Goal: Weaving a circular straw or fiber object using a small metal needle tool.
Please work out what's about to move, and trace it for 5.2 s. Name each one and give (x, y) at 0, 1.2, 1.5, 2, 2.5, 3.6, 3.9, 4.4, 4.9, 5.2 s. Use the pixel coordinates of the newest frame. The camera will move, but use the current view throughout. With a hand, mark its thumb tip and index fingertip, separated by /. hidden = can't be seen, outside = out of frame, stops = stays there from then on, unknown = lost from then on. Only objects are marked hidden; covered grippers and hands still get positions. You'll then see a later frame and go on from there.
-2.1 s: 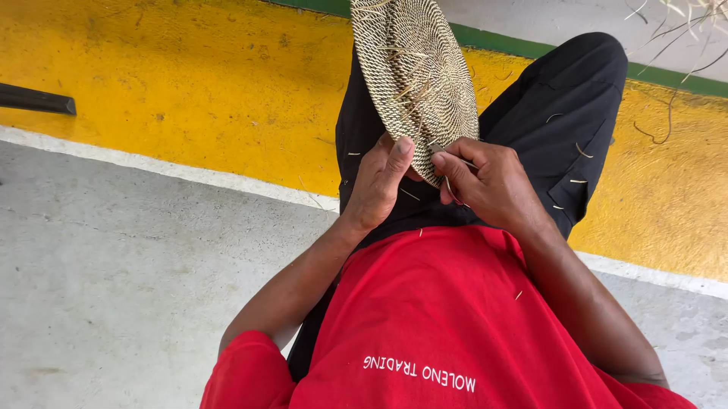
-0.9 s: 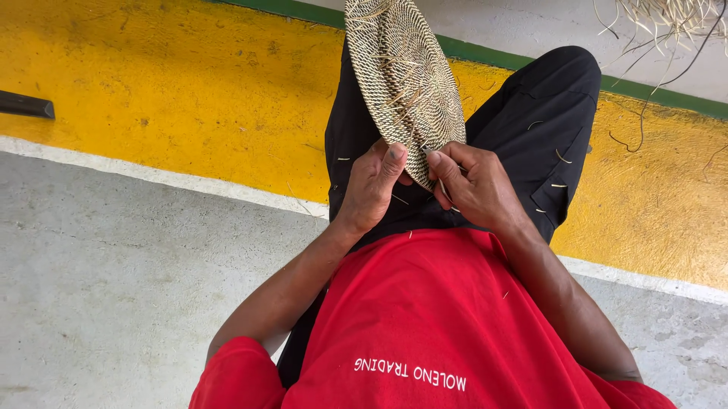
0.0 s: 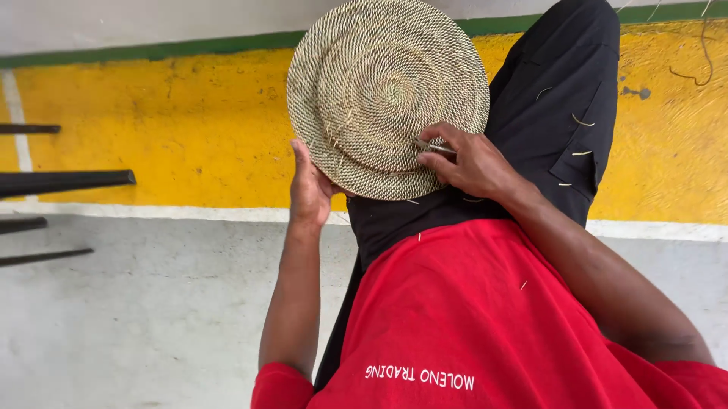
round woven straw plate: (388, 98) (380, 106) (386, 98) (384, 94) (404, 72) (341, 87) (362, 107) (371, 105) stops
small metal nippers: (435, 148) (535, 103) (530, 100) (499, 87) (559, 85) (455, 112) (421, 189) (395, 181) stops
left hand: (292, 146)/(326, 130) (348, 187)/(370, 162) (335, 190)/(340, 152) (341, 201)/(275, 159) (339, 157)/(316, 125) (295, 160)/(308, 143) (311, 163)/(325, 143) (330, 165)/(343, 151) stops
right hand: (421, 159)/(422, 138) (539, 96)/(531, 93) (531, 95)/(526, 93) (471, 101)/(480, 94) (512, 111)/(536, 83) (455, 110)/(445, 118) (411, 194)/(416, 205) (384, 173)/(388, 194) (383, 165)/(394, 193) (381, 169)/(387, 193)

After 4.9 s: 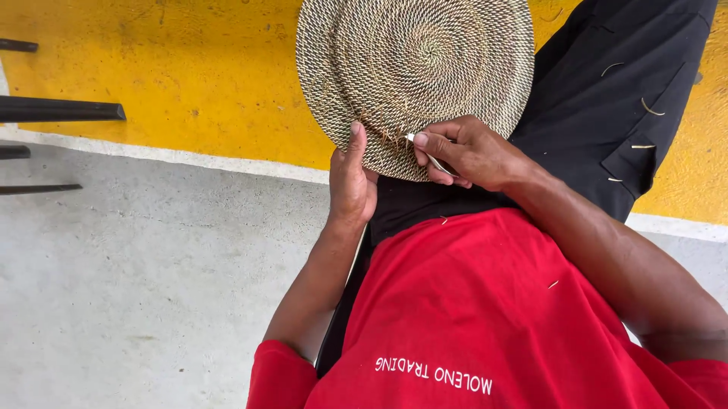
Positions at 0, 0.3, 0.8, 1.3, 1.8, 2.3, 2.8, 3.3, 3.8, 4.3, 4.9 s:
small metal nippers: (428, 152) (424, 153) (426, 150) (426, 147) (444, 117) (423, 150) (421, 148) (420, 149) (426, 147) (436, 185) (432, 188)
left hand: (354, 127)/(367, 113) (354, 126)/(373, 114) (355, 124)/(372, 113) (358, 125)/(375, 112) (353, 126)/(369, 110) (351, 127)/(367, 113) (352, 128)/(369, 112) (354, 127)/(370, 115) (354, 127)/(369, 112) (373, 160)/(381, 155) (386, 166)/(389, 164)
right hand: (416, 134)/(423, 167) (413, 139)/(415, 166) (416, 134)/(419, 166) (415, 131)/(418, 159) (434, 98)/(436, 136) (409, 144)/(417, 164) (408, 137)/(418, 164) (410, 138)/(415, 163) (413, 131)/(423, 162) (424, 181)/(432, 197) (419, 182)/(426, 201)

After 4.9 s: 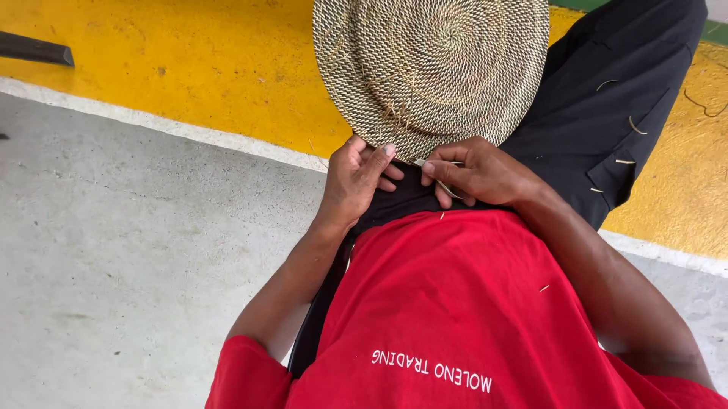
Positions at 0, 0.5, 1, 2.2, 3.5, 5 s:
small metal nippers: (437, 174) (434, 170) (432, 165) (432, 168) (427, 156) (428, 158)
left hand: (391, 145)/(391, 144) (410, 151)/(392, 142) (396, 141)/(391, 141) (401, 143)/(391, 140) (397, 146)/(398, 145) (402, 148)/(401, 147)
right hand: (425, 165)/(427, 186) (421, 158)/(432, 185) (422, 155)/(426, 180) (420, 159)/(423, 180) (419, 144)/(417, 165) (418, 144)/(419, 169)

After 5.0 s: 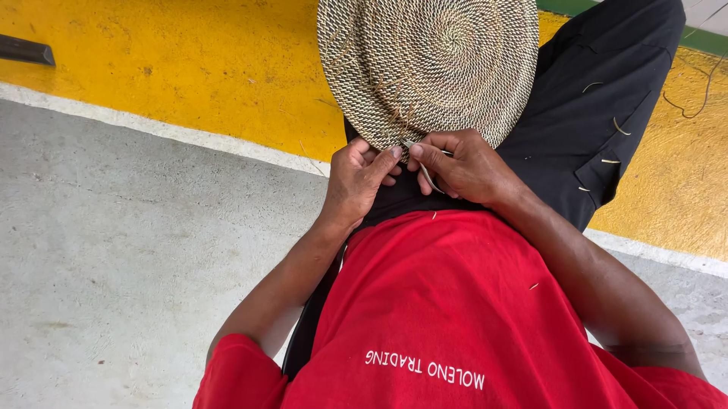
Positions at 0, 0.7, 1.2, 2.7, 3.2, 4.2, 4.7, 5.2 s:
left hand: (397, 150)/(395, 150) (397, 151)/(396, 149) (397, 152)/(398, 150) (397, 149)/(399, 152) (397, 150)/(396, 150) (389, 150)/(391, 136) (381, 141)/(389, 158) (391, 144)/(392, 151)

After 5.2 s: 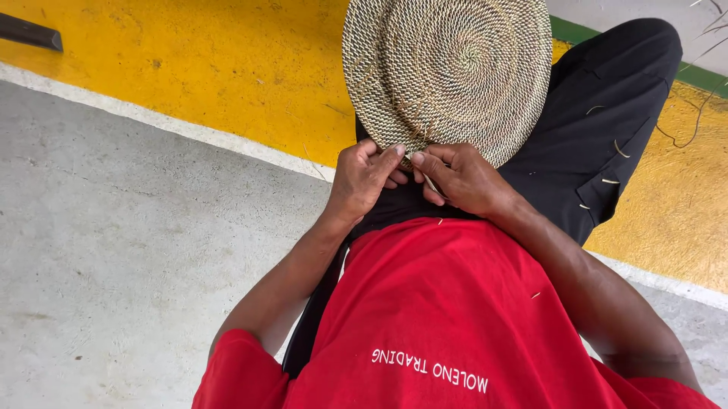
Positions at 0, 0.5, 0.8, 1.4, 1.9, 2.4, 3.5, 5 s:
round woven straw plate: (448, 66) (448, 65) (447, 66) (446, 64) (444, 64) (442, 70) (444, 69) (434, 74)
small metal nippers: (425, 169) (427, 170) (424, 167) (424, 168) (430, 161) (434, 168) (435, 165) (467, 171)
left hand: (401, 148)/(400, 155) (393, 143)/(400, 157) (393, 143)/(397, 162) (397, 140)/(395, 163) (399, 147)/(400, 156) (399, 140)/(395, 158) (401, 141)/(403, 155) (414, 143)/(421, 141)
right hand: (416, 155)/(421, 183) (422, 159)/(421, 183) (417, 158)/(418, 181) (415, 154)/(419, 179) (424, 151)/(417, 171) (427, 154)/(425, 180) (428, 156)/(423, 174) (457, 170)/(457, 187)

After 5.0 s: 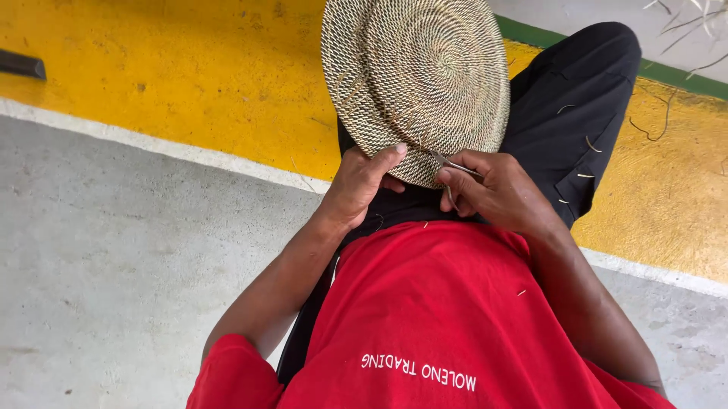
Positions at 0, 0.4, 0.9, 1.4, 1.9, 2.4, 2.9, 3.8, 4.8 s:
small metal nippers: (453, 173) (452, 165) (445, 164) (445, 166) (444, 167) (444, 168) (439, 166) (442, 168) (446, 165)
left hand: (400, 147)/(407, 145) (406, 127)/(419, 135) (402, 128)/(411, 140) (403, 131)/(408, 151) (406, 133)/(407, 159) (410, 136)/(408, 161) (410, 135)/(410, 156) (412, 138)/(411, 156) (408, 145)/(406, 138)
right hand: (443, 172)/(444, 188) (442, 163)/(440, 182) (433, 162)/(438, 184) (436, 158)/(432, 181) (438, 155)/(437, 183) (435, 151)/(437, 184) (431, 162)/(432, 184) (433, 163)/(432, 181) (437, 160)/(433, 179)

